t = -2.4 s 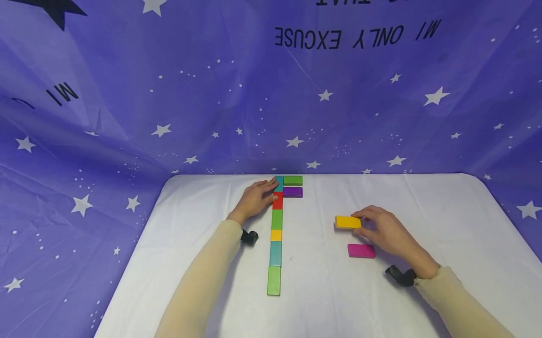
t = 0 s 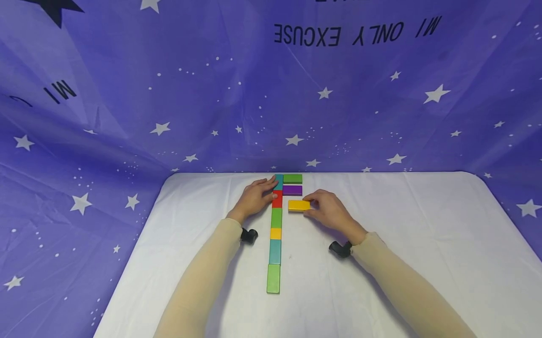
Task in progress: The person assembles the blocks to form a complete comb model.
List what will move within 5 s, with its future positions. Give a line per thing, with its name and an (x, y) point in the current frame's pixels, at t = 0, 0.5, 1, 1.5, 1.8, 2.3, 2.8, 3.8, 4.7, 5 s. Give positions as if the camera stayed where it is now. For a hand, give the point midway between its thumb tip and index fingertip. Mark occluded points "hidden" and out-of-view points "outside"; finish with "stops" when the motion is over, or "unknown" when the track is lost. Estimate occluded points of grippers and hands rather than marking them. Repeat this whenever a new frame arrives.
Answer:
right hand: (303, 208) (298, 206) (297, 206) (296, 205) (296, 206) (305, 202) (320, 203) (361, 231) (362, 250) (364, 251)

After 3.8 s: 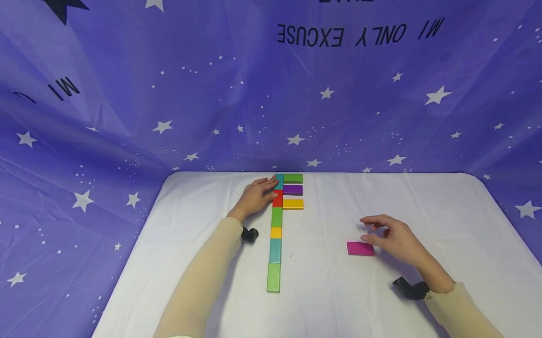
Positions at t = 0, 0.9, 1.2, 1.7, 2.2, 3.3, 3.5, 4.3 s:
magenta rectangular block: (361, 249) (361, 249) (361, 248) (361, 247) (357, 244) (336, 233) (331, 232) (313, 227)
right hand: (361, 231) (362, 250) (363, 251) (364, 251) (360, 246) (339, 237) (334, 236) (315, 231)

